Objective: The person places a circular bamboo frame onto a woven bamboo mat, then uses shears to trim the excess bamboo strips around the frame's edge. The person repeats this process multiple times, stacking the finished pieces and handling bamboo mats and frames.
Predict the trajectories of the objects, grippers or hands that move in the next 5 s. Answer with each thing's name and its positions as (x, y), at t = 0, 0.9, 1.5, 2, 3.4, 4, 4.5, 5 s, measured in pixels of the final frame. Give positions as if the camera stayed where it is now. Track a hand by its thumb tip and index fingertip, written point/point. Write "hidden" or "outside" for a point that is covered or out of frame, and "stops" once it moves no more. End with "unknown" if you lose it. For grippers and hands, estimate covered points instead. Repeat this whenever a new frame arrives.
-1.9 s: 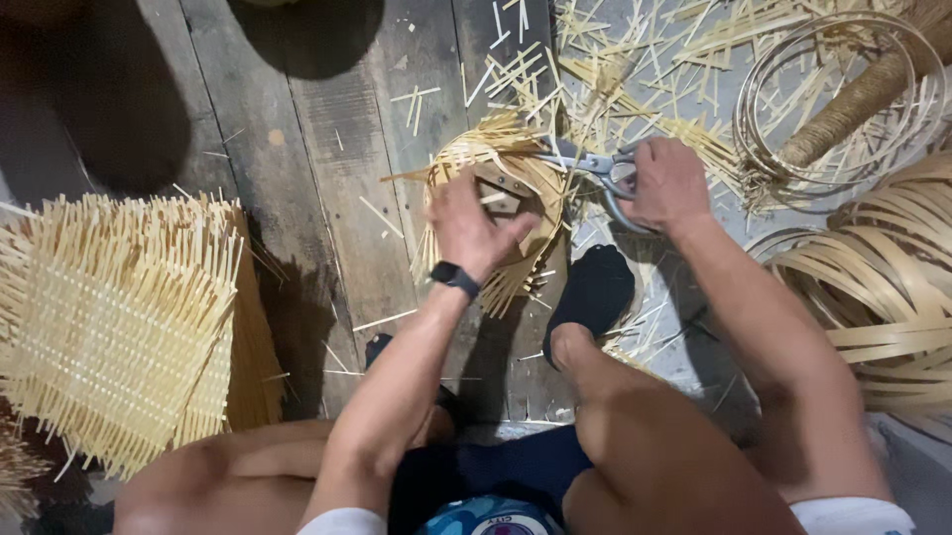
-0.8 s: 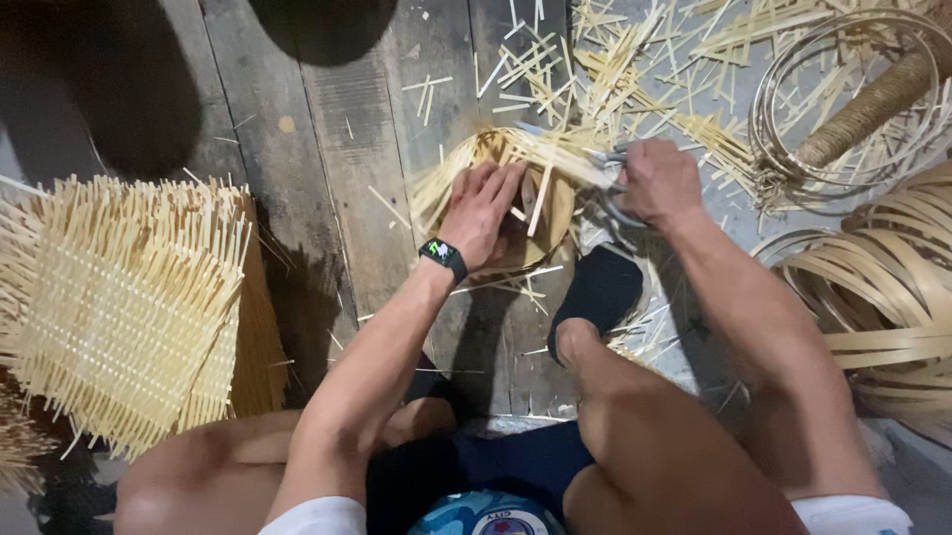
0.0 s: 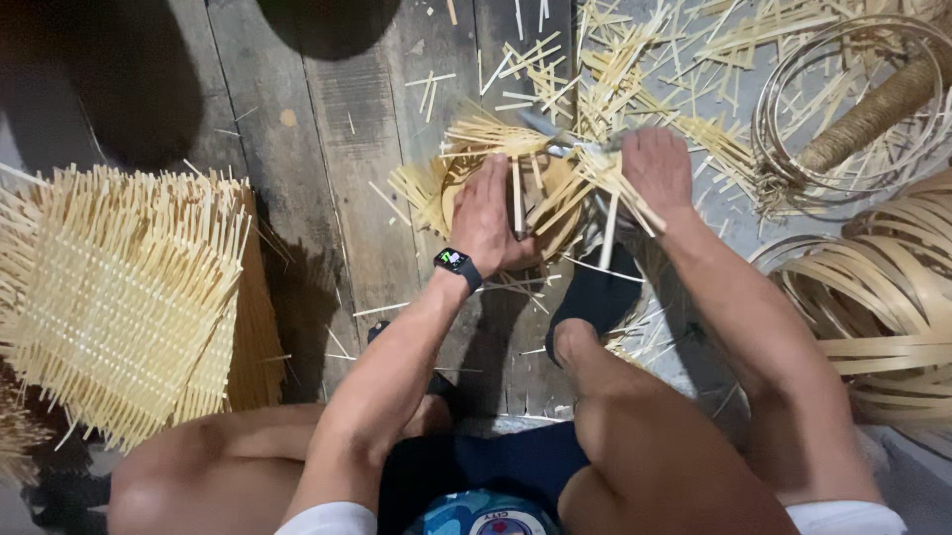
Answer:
metal shears with grey handles: (583, 146) (616, 160) (639, 170) (588, 153) (677, 135) (675, 150) stops
round woven bamboo tray: (509, 193) (516, 185) (511, 184) (514, 195) (516, 203) (525, 219) (524, 210) (528, 198)
round wooden mold block: (521, 196) (519, 184) (514, 184) (517, 195) (517, 210) (527, 224) (524, 212) (530, 202)
left hand: (528, 239)/(497, 153) (529, 220)/(486, 144) (551, 218)/(525, 144) (535, 244)/(557, 181) (517, 147)/(513, 134) (530, 143)/(524, 134) (470, 190)/(461, 189) (496, 232)/(502, 228)
right hand: (620, 169)/(633, 148) (630, 171)/(641, 159) (637, 191)/(654, 154) (630, 172)/(646, 149) (661, 175)/(684, 158) (579, 208)/(582, 208) (580, 230)/(578, 235) (581, 227)/(577, 223)

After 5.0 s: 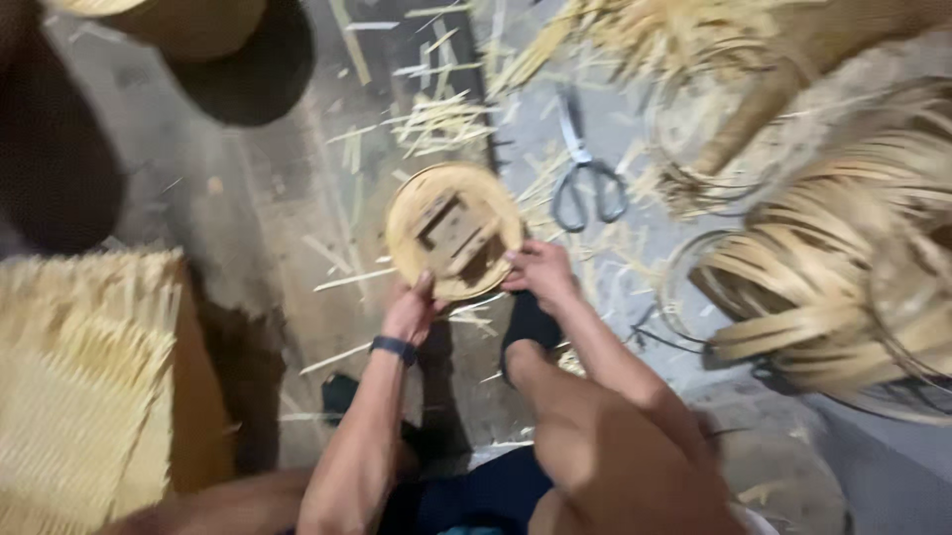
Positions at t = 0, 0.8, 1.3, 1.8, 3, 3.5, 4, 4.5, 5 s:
round woven bamboo tray: (454, 232) (462, 200) (438, 198) (292, 208) (295, 55) outside outside hidden hidden
round wooden mold block: (457, 235) (487, 211) (484, 223) (448, 214) (424, 228) stops
square woven bamboo mat: (71, 389) (71, 389) (71, 389) (71, 389) (71, 389) (71, 389) (71, 389) (71, 389) outside
left hand: (429, 269)/(434, 264) (434, 204)/(430, 183) (373, 170)/(387, 178) (170, 196)/(199, 206) (317, 170)/(332, 140) (170, 41)/outside (155, 201)/(101, 144) (147, 430)/(98, 421) (131, 448)/(88, 428)
right hand: (508, 252)/(505, 248) (469, 220)/(487, 197) (528, 215)/(501, 196) (494, 210)/(474, 206) (538, 252)/(528, 254) (538, 252)/(528, 255) (535, 250)/(526, 252) (521, 256)/(513, 260) (523, 257)/(518, 261)

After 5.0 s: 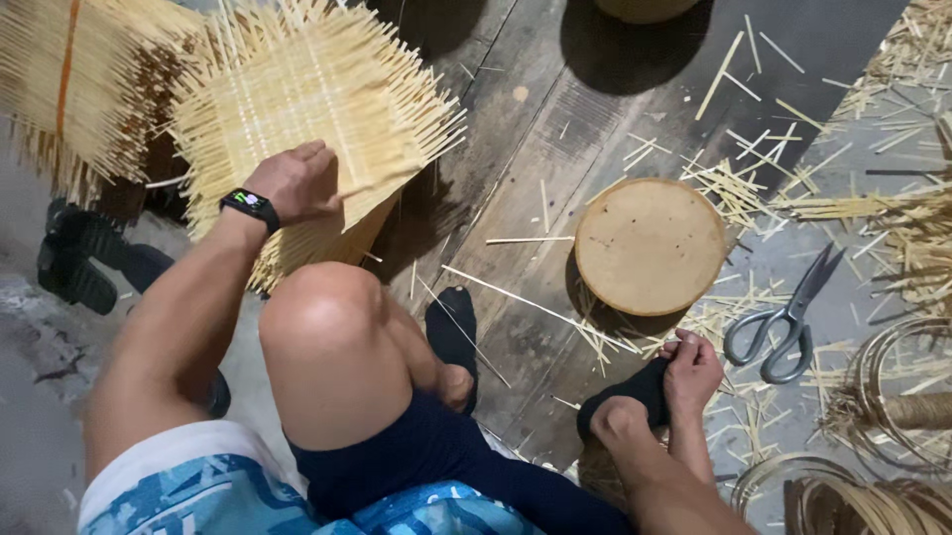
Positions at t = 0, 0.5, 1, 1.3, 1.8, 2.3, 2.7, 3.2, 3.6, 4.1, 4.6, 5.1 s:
square woven bamboo mat: (305, 126) (506, 42) (680, 245) (687, 245) (690, 243) (691, 239) (721, 263) stops
circular bamboo frame: hidden hidden hidden hidden hidden outside outside (767, 404) (773, 260) (717, 275) (678, 252) (658, 252)
left hand: (332, 198)/(326, 160) (457, 160)/(485, 138) (622, 302)/(633, 287) (622, 261)/(621, 213) (625, 289)/(669, 270) (616, 299)/(669, 269) (935, 333)/outside (839, 198)/(761, 271) (708, 138)/(706, 178) (683, 156)/(681, 191) (631, 192)/(629, 183) (602, 208)/(602, 197)
right hand: (690, 336)/(677, 335) (715, 330)/(693, 322) (731, 300)/(749, 280) (735, 295)/(748, 282) (736, 306)/(752, 295) (940, 426)/(939, 433) outside (809, 289)/(834, 282) outside/(894, 293) (851, 283)/(820, 274) (750, 287)/(763, 278) (729, 290)/(737, 287)

